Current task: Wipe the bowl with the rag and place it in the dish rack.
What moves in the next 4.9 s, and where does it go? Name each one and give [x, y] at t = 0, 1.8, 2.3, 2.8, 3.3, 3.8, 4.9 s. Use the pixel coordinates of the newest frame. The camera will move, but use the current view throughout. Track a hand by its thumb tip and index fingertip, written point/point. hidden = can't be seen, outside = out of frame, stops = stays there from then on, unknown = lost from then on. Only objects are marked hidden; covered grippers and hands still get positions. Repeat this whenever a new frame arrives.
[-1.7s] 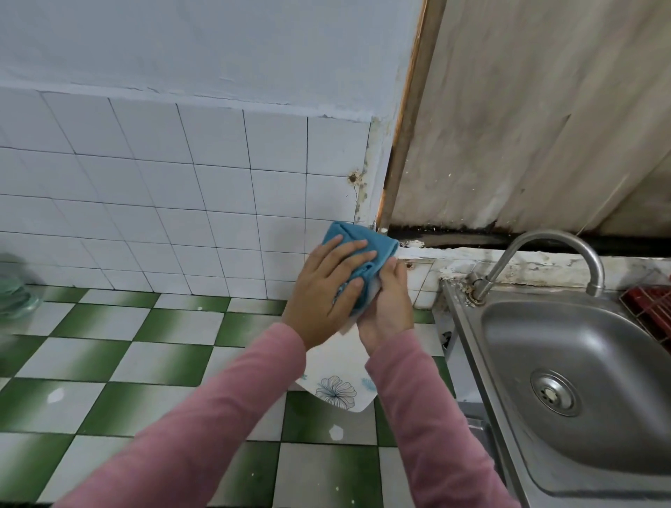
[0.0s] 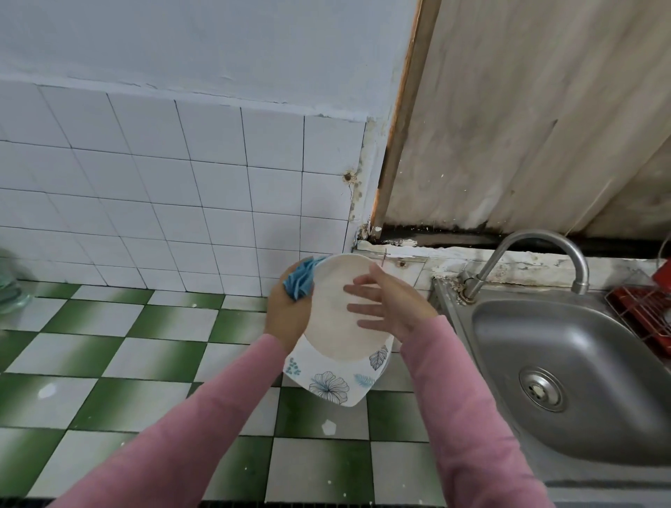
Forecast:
blue rag: [301, 278] [334, 312] [361, 282] [332, 313] [395, 304] outside outside
white bowl: [342, 306] hidden hidden [371, 295] [475, 329] outside outside
left hand: [319, 281]/[316, 264] [340, 336]/[334, 319] [376, 308]/[380, 293] [328, 295]/[331, 302] [411, 312]/[409, 291] outside outside

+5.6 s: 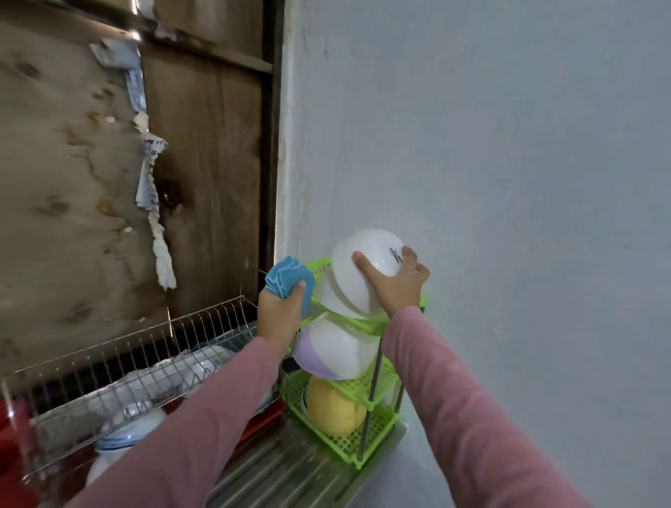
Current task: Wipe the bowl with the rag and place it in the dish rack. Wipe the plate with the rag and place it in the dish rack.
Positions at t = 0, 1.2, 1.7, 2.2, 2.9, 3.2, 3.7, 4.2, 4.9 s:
blue rag: [290, 282] [108, 488] hidden hidden hidden hidden hidden hidden hidden
white bowl: [370, 269] [365, 298] hidden hidden hidden hidden hidden hidden hidden
left hand: [301, 282]/[297, 273] [131, 480]/[111, 456] unknown
right hand: [356, 255]/[400, 248] [169, 442]/[160, 458] unknown

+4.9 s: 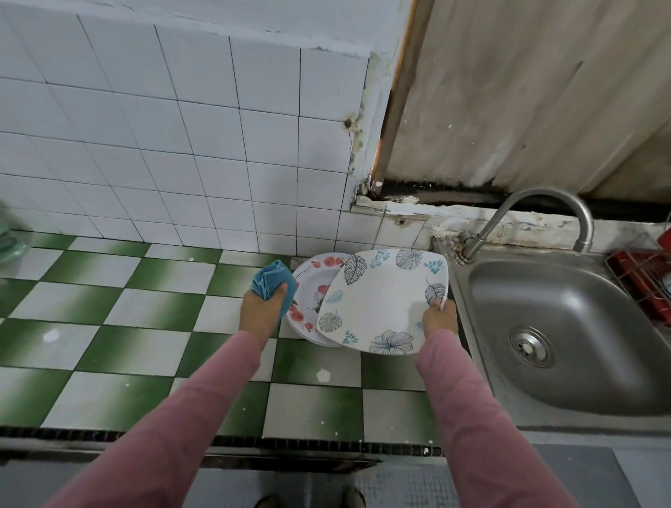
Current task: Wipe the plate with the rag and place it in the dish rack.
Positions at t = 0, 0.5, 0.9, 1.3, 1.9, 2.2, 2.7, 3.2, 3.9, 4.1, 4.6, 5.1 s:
blue rag: [275, 284] [283, 283] [283, 282] [281, 280] [282, 278] [280, 276] [277, 275] [275, 275] [314, 263] [352, 269] [356, 250] [360, 245]
square white plate with leaf pattern: [384, 301] [381, 284] [377, 277] [373, 274] [363, 235] [357, 230] [359, 230] [361, 232] [363, 246] [358, 243] [344, 244] [340, 252]
left hand: [286, 282]/[273, 277] [294, 282]/[281, 277] [293, 280]/[283, 276] [292, 278]/[282, 274] [292, 275]/[281, 270] [291, 272]/[280, 267] [287, 272]/[277, 267] [285, 271]/[275, 266] [331, 277]/[328, 255] [370, 298]/[370, 259] [376, 273]/[380, 243] [378, 265]/[376, 232]
right hand: [438, 302]/[432, 307] [430, 265]/[421, 278] [415, 256]/[408, 266] [410, 251]/[402, 255] [403, 246]/[400, 241] [397, 243]/[392, 244] [398, 242]/[395, 240] [401, 244]/[399, 236] [415, 245]/[396, 244] [407, 233]/[385, 240] [399, 233]/[362, 239] [404, 240]/[365, 238]

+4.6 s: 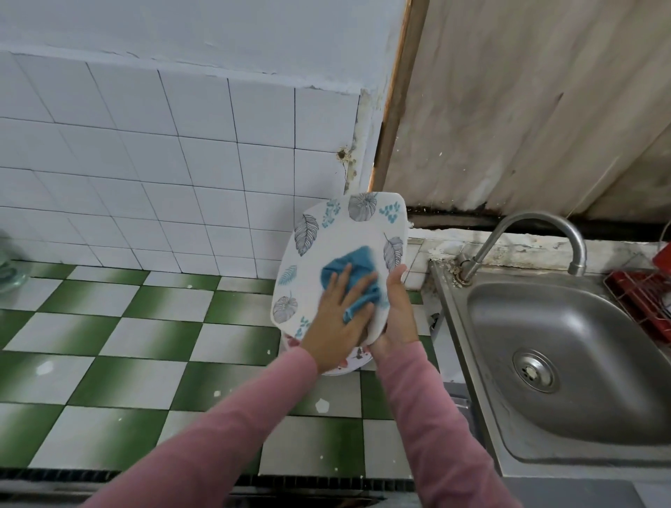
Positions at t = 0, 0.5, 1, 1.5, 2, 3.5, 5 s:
blue rag: [351, 279] [355, 274] [352, 263] [349, 237] [346, 242] [299, 245] [297, 267]
square white plate with leaf pattern: [340, 270] [337, 278] [328, 300] [320, 296] [317, 302] [335, 299] [360, 283]
left hand: [371, 302]/[374, 271] [373, 293]/[370, 260] [366, 281]/[365, 251] [367, 256]/[360, 222] [368, 264]/[354, 227] [316, 261]/[306, 235] [319, 279]/[304, 255]
right hand: [393, 261]/[357, 266] [398, 268]/[360, 266] [389, 272]/[360, 276] [385, 275]/[352, 276] [385, 288]/[354, 282] [410, 296]/[363, 284] [422, 284]/[380, 272]

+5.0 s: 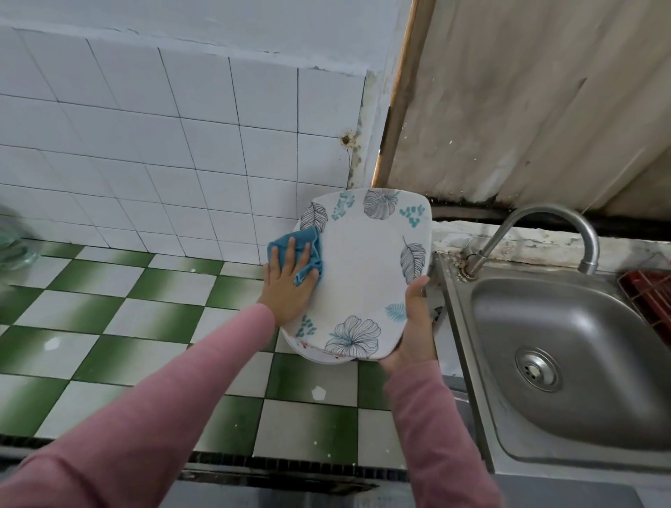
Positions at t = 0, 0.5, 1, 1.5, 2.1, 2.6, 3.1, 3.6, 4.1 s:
blue rag: [296, 255] [350, 279] [338, 294] [225, 244] [286, 238] [335, 236] [330, 224] [276, 209] [266, 268]
square white plate with leaf pattern: [356, 273] [340, 284] [350, 268] [325, 274] [323, 254] [327, 267] [313, 269] [305, 279] [332, 273]
left hand: [318, 267]/[304, 243] [370, 310]/[364, 265] [336, 313]/[340, 280] [274, 254]/[272, 239] [303, 258]/[296, 220] [351, 265]/[345, 218] [351, 256]/[346, 211] [294, 213]/[289, 191] [284, 276]/[278, 256]
right hand: [419, 276]/[379, 262] [400, 265]/[366, 268] [390, 233]/[380, 246] [408, 263]/[390, 272] [389, 250]/[378, 245] [373, 240]/[357, 251] [359, 238]/[339, 244] [350, 248]/[341, 270] [386, 263]/[373, 260]

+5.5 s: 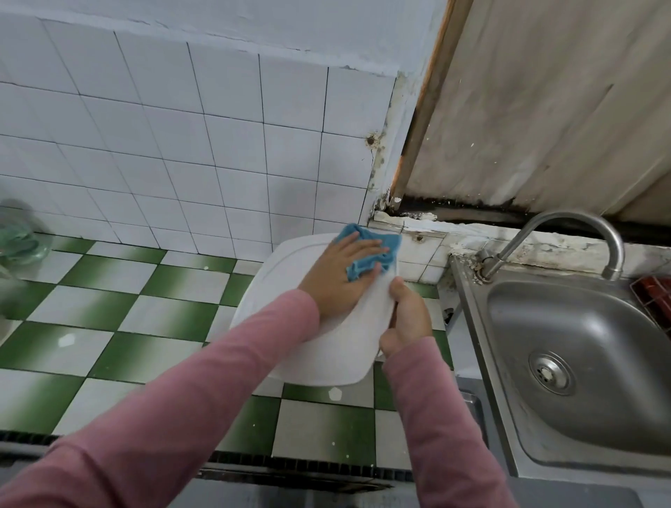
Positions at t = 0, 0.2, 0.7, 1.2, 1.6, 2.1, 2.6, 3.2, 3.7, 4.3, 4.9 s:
blue rag: [367, 251] [383, 275] [353, 317] [273, 238] [267, 235] [334, 268] [292, 259] [325, 311] [335, 291] outside outside
square white plate with leaf pattern: [317, 309] [328, 296] [341, 290] [343, 276] [340, 299] [324, 284] [325, 296] [332, 279] [391, 292] outside outside
left hand: [377, 264]/[385, 247] [389, 307]/[400, 275] [358, 351]/[368, 308] [302, 247]/[299, 238] [291, 246]/[282, 230] [354, 299]/[351, 255] [309, 283]/[302, 247] [338, 341]/[340, 297] [345, 268]/[341, 285] outside outside
right hand: [387, 283]/[373, 280] [399, 279]/[386, 272] [403, 269]/[394, 269] [401, 259]/[420, 261] [412, 290]/[402, 284] [396, 266]/[373, 269] [405, 273]/[391, 266] [393, 269]/[370, 277] [447, 284]/[443, 271] outside unknown

